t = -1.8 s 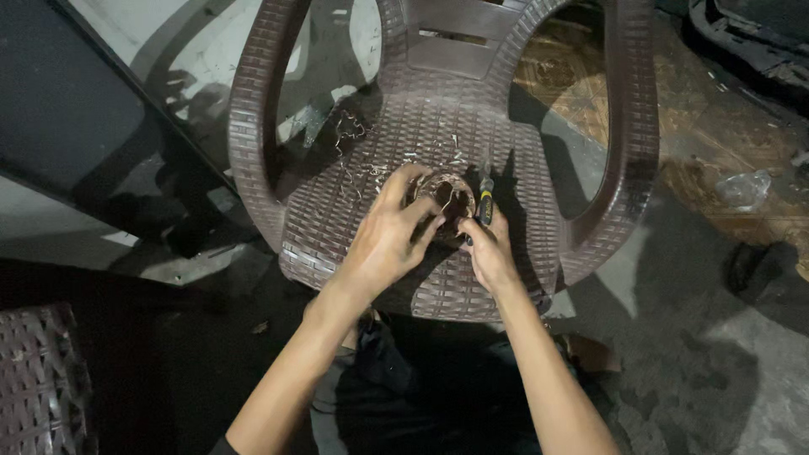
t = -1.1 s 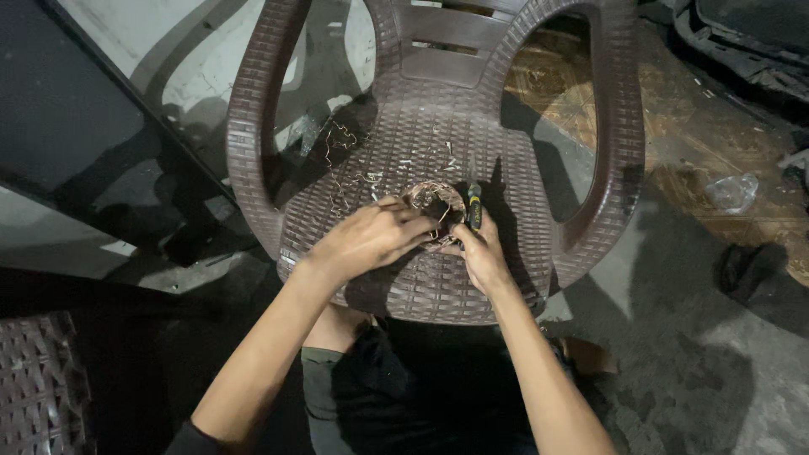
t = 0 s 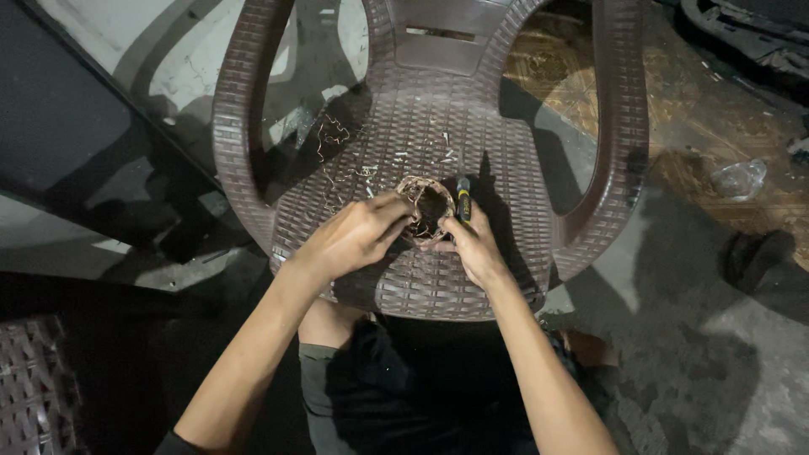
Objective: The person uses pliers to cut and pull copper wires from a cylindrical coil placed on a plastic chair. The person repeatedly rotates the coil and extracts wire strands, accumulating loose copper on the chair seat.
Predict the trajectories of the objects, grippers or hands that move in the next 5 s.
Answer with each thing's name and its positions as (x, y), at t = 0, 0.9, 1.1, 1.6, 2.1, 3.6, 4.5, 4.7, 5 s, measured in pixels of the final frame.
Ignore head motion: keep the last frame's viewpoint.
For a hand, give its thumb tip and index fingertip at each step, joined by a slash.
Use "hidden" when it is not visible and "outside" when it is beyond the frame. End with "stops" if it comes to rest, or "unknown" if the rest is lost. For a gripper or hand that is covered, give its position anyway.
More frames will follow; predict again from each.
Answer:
yellow and black pliers: (463, 196) (472, 193) (469, 197) (476, 194) (480, 194) (477, 193) stops
long crinkled copper wire strand: (331, 147) (338, 141) (340, 139) (342, 139) (342, 127) (306, 161) (305, 153) stops
left hand: (403, 232)/(413, 213) (423, 221)/(430, 211) (427, 228)/(431, 220) (388, 190)/(393, 159) (398, 210)/(401, 186) (422, 240)/(432, 215) (433, 230)/(421, 154) (441, 226)/(418, 177) (442, 222)/(434, 193)
right hand: (443, 220)/(440, 199) (446, 220)/(452, 192) (447, 223)/(452, 193) (459, 211)/(455, 190) (461, 218)/(458, 191) (452, 220)/(457, 198) stops

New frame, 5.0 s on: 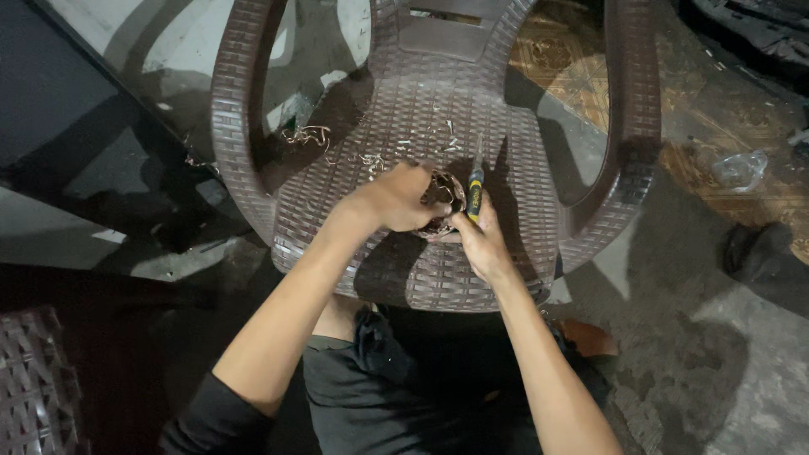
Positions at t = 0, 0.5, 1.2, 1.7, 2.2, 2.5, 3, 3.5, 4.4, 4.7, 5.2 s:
cylindrical copper-wound motor coil: (436, 205) (432, 207) (430, 202) (439, 200) (446, 196) (445, 193) (446, 192) (434, 197) (444, 208) (443, 215) (437, 221)
yellow and black pliers: (475, 185) (474, 189) (479, 189) (488, 185) (486, 191) (486, 186) (496, 182) (490, 184) (486, 173) (478, 175) (474, 180)
long crinkled copper wire strand: (307, 136) (295, 143) (309, 150) (316, 146) (288, 133) (280, 139) (307, 156) (310, 161) (288, 153) (289, 153) (282, 150)
left hand: (445, 210)/(436, 181) (418, 195)/(416, 168) (405, 164)/(412, 180) (399, 189)/(414, 181) (402, 187)/(406, 181) (395, 186)/(400, 180) (394, 179)/(408, 179) (398, 185)/(408, 175) (398, 202)/(406, 191) (403, 208)/(407, 199) (401, 209)/(402, 200)
right hand: (453, 214)/(458, 182) (448, 218)/(456, 189) (453, 215)/(458, 187) (464, 211)/(461, 184) (476, 203)/(459, 188) (473, 204)/(457, 190) (469, 203)/(471, 178) (451, 208)/(469, 182) (464, 206)/(482, 173) (461, 210)/(471, 174) (452, 222)/(469, 180)

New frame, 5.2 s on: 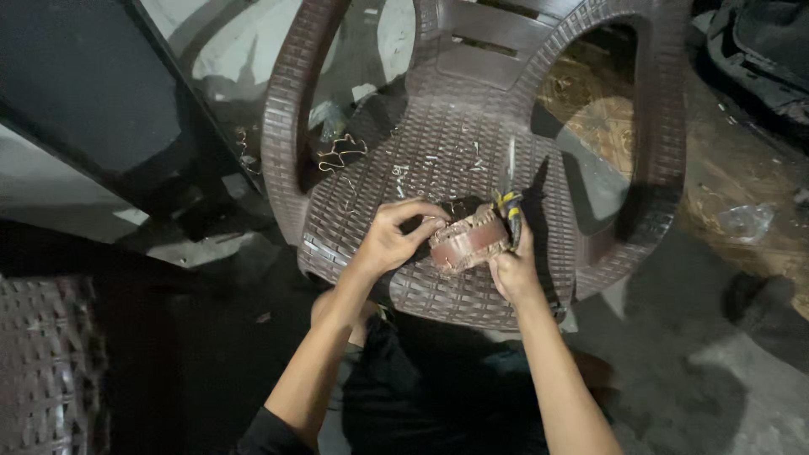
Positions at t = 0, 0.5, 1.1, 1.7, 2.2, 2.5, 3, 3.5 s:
cylindrical copper-wound motor coil: (469, 238) (480, 247) (479, 244) (472, 250) (472, 250) (477, 249) (462, 260) (475, 248)
yellow and black pliers: (511, 202) (535, 203) (550, 220) (538, 235) (539, 235) (546, 232) (524, 246) (541, 220)
long crinkled copper wire strand: (339, 154) (330, 154) (336, 153) (334, 155) (333, 161) (335, 172) (444, 173) (410, 115)
left hand: (442, 223)/(444, 214) (448, 248)/(445, 231) (435, 243)/(442, 225) (434, 255)/(447, 238) (443, 253)/(453, 243) (444, 236)/(450, 231) (420, 141)/(424, 149) (377, 62)/(388, 69)
right hand: (483, 241)/(505, 202) (490, 220)/(511, 208) (498, 222)/(531, 204) (488, 233)/(513, 221) (489, 234)/(509, 228) (493, 232)/(539, 212) (484, 244)/(506, 232) (497, 237)/(529, 216)

